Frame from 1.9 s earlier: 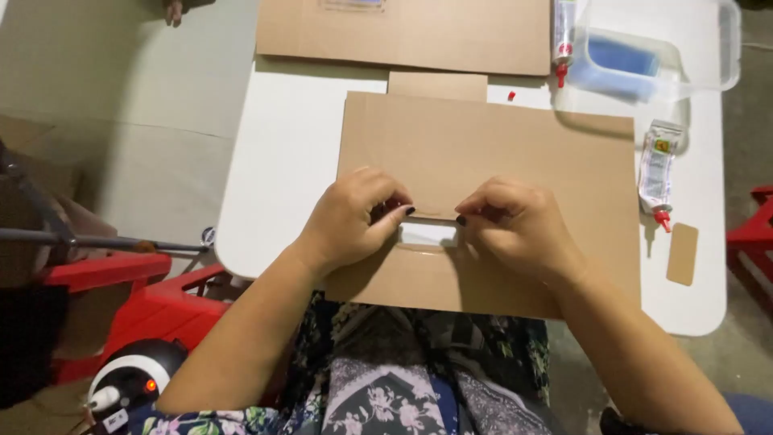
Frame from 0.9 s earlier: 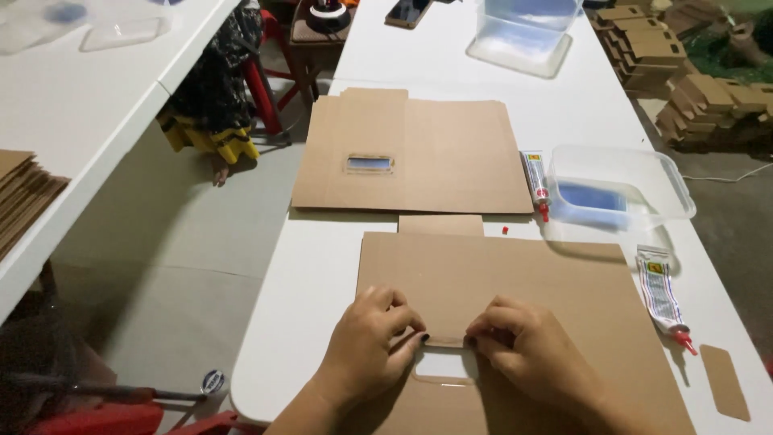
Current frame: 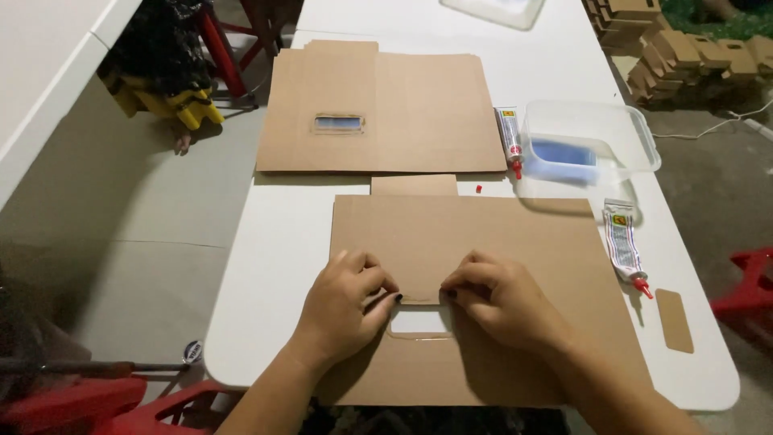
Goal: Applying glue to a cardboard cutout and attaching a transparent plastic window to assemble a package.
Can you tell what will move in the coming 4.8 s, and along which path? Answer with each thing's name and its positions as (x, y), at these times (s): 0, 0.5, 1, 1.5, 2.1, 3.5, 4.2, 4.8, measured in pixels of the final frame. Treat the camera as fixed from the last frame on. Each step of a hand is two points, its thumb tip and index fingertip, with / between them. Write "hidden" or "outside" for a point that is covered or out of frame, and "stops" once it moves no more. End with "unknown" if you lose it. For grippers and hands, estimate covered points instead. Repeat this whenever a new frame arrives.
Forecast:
left hand: (394, 296)/(392, 294) (392, 293)/(390, 292) (373, 313)/(384, 296) (381, 326)/(384, 298) (385, 321)/(385, 303) (391, 302)/(384, 306) (378, 292)/(375, 286) (381, 300)/(386, 285)
right hand: (462, 291)/(441, 291) (476, 305)/(459, 295) (477, 323)/(455, 308) (475, 366)/(463, 334) (478, 326)/(450, 307) (448, 301)/(435, 309) stops

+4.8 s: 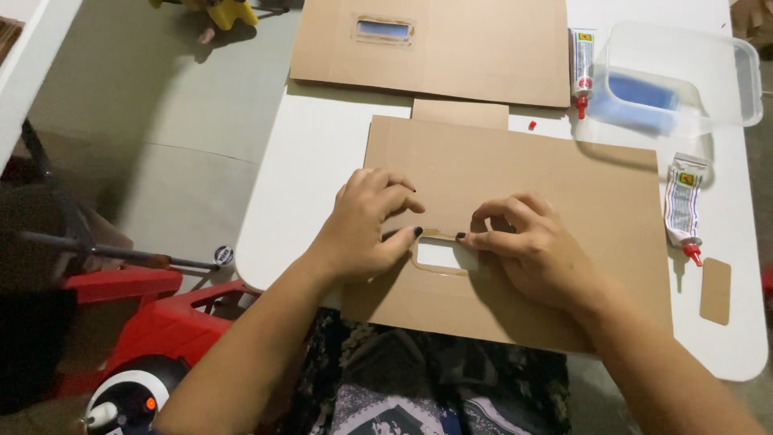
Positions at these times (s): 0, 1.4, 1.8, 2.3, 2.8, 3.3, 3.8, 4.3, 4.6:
left hand: (410, 231)/(417, 217) (420, 286)/(436, 277) (433, 307)/(435, 279) (431, 308)/(434, 276) (416, 285)/(417, 277) (423, 283)/(414, 280) (423, 284)/(404, 284) (455, 272)/(426, 255) (459, 261)/(442, 249)
right hand: (479, 239)/(467, 244) (481, 239)/(472, 246) (491, 246)/(471, 249) (481, 278)/(451, 274) (481, 274)/(444, 270) (501, 281)/(480, 285) (488, 316)/(471, 282) (489, 308)/(478, 280) (491, 307)/(493, 262)

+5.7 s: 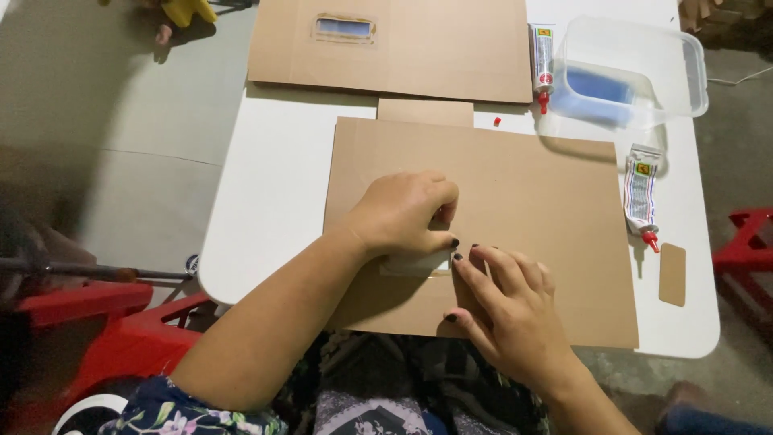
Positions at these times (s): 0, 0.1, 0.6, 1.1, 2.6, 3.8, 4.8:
left hand: (449, 236)/(440, 223) (450, 236)/(442, 223) (453, 237)/(442, 224) (394, 211)/(409, 185) (390, 226)/(368, 212) (375, 280)/(382, 280) (379, 303)/(389, 274)
right hand: (452, 313)/(459, 262) (455, 316)/(461, 278) (462, 303)/(455, 275) (485, 284)/(477, 278) (456, 239)/(464, 224) (465, 246)/(448, 224) (446, 333)/(438, 279)

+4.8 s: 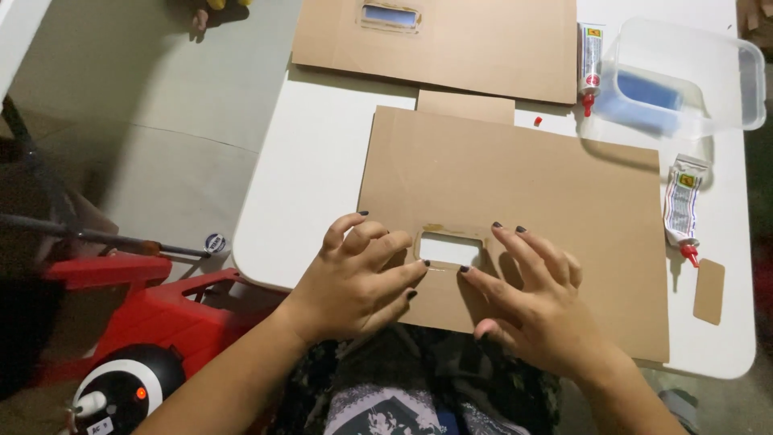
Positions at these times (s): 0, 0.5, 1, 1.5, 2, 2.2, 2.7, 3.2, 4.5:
left hand: (411, 295)/(423, 267) (419, 295)/(414, 267) (429, 316)/(423, 264) (422, 260)/(429, 234) (423, 250)/(427, 227) (420, 253)/(421, 216) (421, 256)/(422, 214) (414, 252)/(419, 227) (410, 248)/(413, 230)
right hand: (475, 332)/(469, 276) (495, 320)/(487, 285) (485, 330)/(481, 276) (515, 282)/(506, 249) (493, 273)/(490, 246) (510, 296)/(492, 270) (502, 306)/(497, 284) (508, 278)/(493, 247) (479, 243)/(452, 240)

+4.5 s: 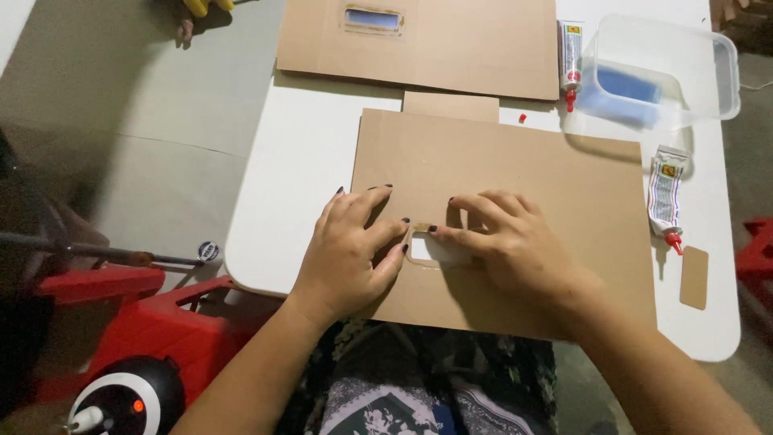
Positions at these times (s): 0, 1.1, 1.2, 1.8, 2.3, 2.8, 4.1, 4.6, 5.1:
brown cardboard sheet with window cutout: (496, 222) (496, 222) (496, 222) (496, 222) (496, 222) (496, 225) outside (428, 12) (419, 28)
transparent plastic window piece: (436, 247) (441, 248) (441, 248) (441, 248) (441, 248) (438, 249) (331, 6) (372, 27) (371, 26)
left hand: (401, 247)/(404, 229) (398, 245)/(399, 210) (399, 245)/(397, 213) (409, 258)/(394, 204) (382, 225)/(355, 178) (382, 229)/(347, 184) (262, 8)/outside (316, 26)/outside (417, 156)/(409, 117)
right hand: (469, 239)/(442, 237) (606, 299)/(595, 333) (568, 307)/(550, 309) (489, 321)/(482, 278) (581, 292)/(603, 259) (589, 292)/(652, 269) (664, 289)/(673, 264) (722, 252)/(723, 249) (651, 217)/(658, 219)

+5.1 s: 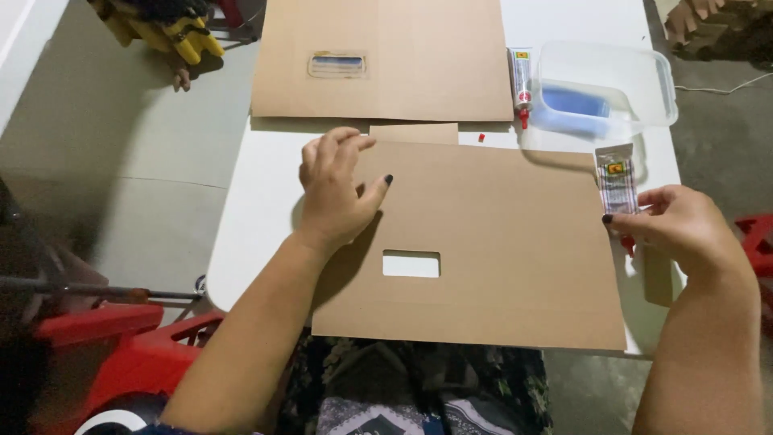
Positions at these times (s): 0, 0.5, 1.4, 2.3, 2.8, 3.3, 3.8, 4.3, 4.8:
squeezed glue tube with red nozzle: (617, 193) (487, 164) (444, 169) (449, 174) (415, 230) (413, 239) (447, 240) (415, 243) (451, 244)
left hand: (383, 179)/(373, 145) (447, 197)/(441, 216) (413, 199)/(414, 206) (410, 190)/(405, 202) (361, 148)/(356, 157) (363, 154)/(360, 161) (365, 156)/(360, 163) (368, 158)/(360, 165) (371, 159)/(361, 167)
right hand: (610, 221)/(618, 223) (465, 194)/(472, 194) (415, 213)/(419, 211) (411, 208)/(420, 214) (374, 225)/(384, 234) (382, 236)/(389, 237) (409, 237)/(414, 238) (377, 250)/(389, 240) (416, 237)/(424, 240)

